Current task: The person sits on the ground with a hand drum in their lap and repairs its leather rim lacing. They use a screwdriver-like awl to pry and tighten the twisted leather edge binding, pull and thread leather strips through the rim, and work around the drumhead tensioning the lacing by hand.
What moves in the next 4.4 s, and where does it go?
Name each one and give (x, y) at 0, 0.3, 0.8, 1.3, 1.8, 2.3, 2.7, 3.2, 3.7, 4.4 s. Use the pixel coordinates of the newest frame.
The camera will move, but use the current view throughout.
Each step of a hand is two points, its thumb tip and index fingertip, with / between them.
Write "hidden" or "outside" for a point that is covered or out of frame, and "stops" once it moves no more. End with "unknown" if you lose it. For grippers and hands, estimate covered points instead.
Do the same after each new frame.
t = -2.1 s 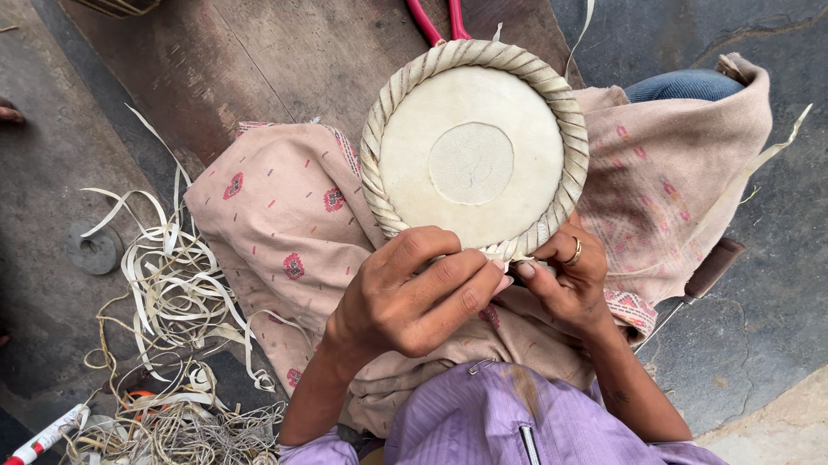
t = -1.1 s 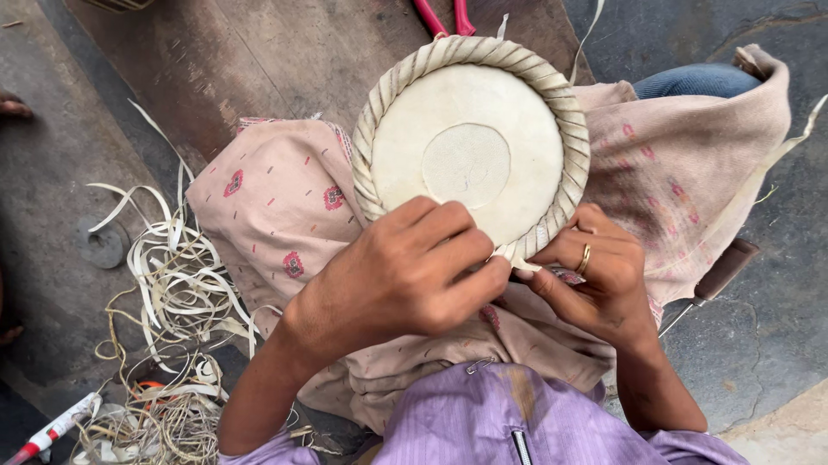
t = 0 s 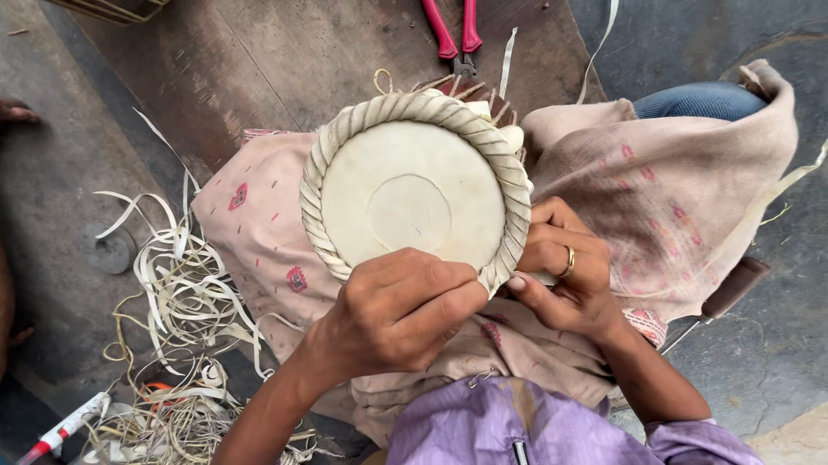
hand drum with braided leather rim: (415, 201) (452, 178) (447, 180) (444, 179) (436, 174) (435, 169) (436, 168) (439, 167) (450, 184) (461, 185)
cream leather lacing strip: (499, 283) (526, 273) (519, 274) (522, 277) (502, 275) (499, 277) (500, 270) (534, 266) (504, 314) (508, 307)
left hand: (460, 301)/(475, 283) (491, 305)/(501, 281) (492, 298)/(499, 281) (516, 302)/(504, 295) (492, 291)/(486, 285) (512, 288)/(500, 272) (513, 280)/(490, 272) (523, 266)/(509, 261) (494, 304)/(462, 279) (461, 320)/(464, 307)
right hand: (507, 277)/(516, 270) (523, 261)/(536, 262) (527, 261)/(536, 267) (548, 250)/(534, 260) (542, 255)/(514, 256) (534, 260)/(509, 259) (532, 262)/(526, 266) (542, 269)/(545, 269) (520, 316)/(523, 319) (528, 314)/(528, 320)

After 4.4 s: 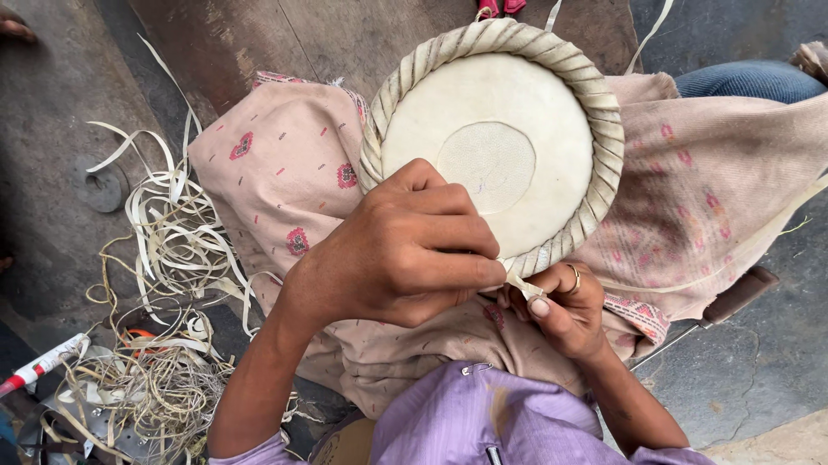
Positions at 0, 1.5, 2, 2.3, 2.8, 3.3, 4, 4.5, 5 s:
hand drum with braided leather rim: (490, 152) (489, 153) (492, 152) (487, 146) (480, 144) stops
cream leather lacing strip: (524, 287) (520, 291) (529, 289) (525, 282) (522, 279) (514, 277) (510, 274) (494, 277) (508, 274)
left hand: (478, 293)/(486, 278) (479, 290)/(497, 271) (479, 298)/(499, 269) (480, 291)/(504, 250) (483, 290)/(494, 267) (478, 286)/(490, 267) (466, 301)/(481, 265) (491, 299)/(498, 240) (491, 296)/(481, 300)
right hand: (540, 299)/(537, 305) (525, 299)/(529, 288) (537, 293)/(530, 278) (526, 289)/(527, 284) (513, 287)/(524, 278) (518, 280)/(523, 271) (511, 279)/(516, 269) (512, 280)/(514, 268) (513, 277)/(513, 259)

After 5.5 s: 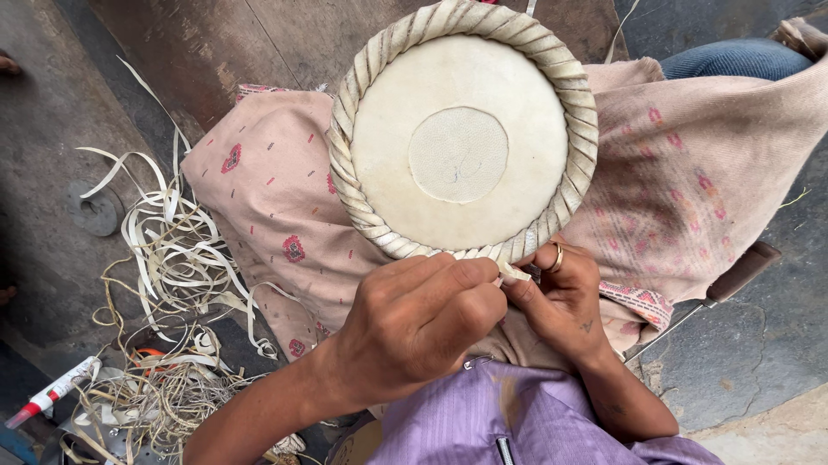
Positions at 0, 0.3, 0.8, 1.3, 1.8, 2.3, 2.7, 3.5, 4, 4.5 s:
hand drum with braided leather rim: (462, 136) (463, 135) (474, 134) (475, 132) (486, 116) (472, 122) (483, 123) (479, 134) (477, 109) (477, 109)
cream leather lacing strip: (511, 271) (508, 272) (531, 273) (533, 267) (544, 254) (533, 258) (549, 270) (533, 268) (553, 280) (544, 285)
left hand: (487, 295)/(488, 292) (478, 282)/(483, 255) (498, 279)/(503, 257) (502, 281)/(475, 245) (505, 255)/(459, 218) (506, 262)/(460, 228) (507, 258)/(460, 228) (447, 238)/(442, 216) (526, 275)/(522, 258) (548, 308)/(554, 298)
right hand: (509, 280)/(514, 276) (514, 273)/(505, 274) (555, 259)/(526, 266) (532, 266)/(517, 277) (576, 241)/(565, 257) (567, 268)/(549, 266) (584, 298)/(578, 293) (553, 265)/(556, 265) (589, 324)/(602, 325) (566, 325)/(580, 323)

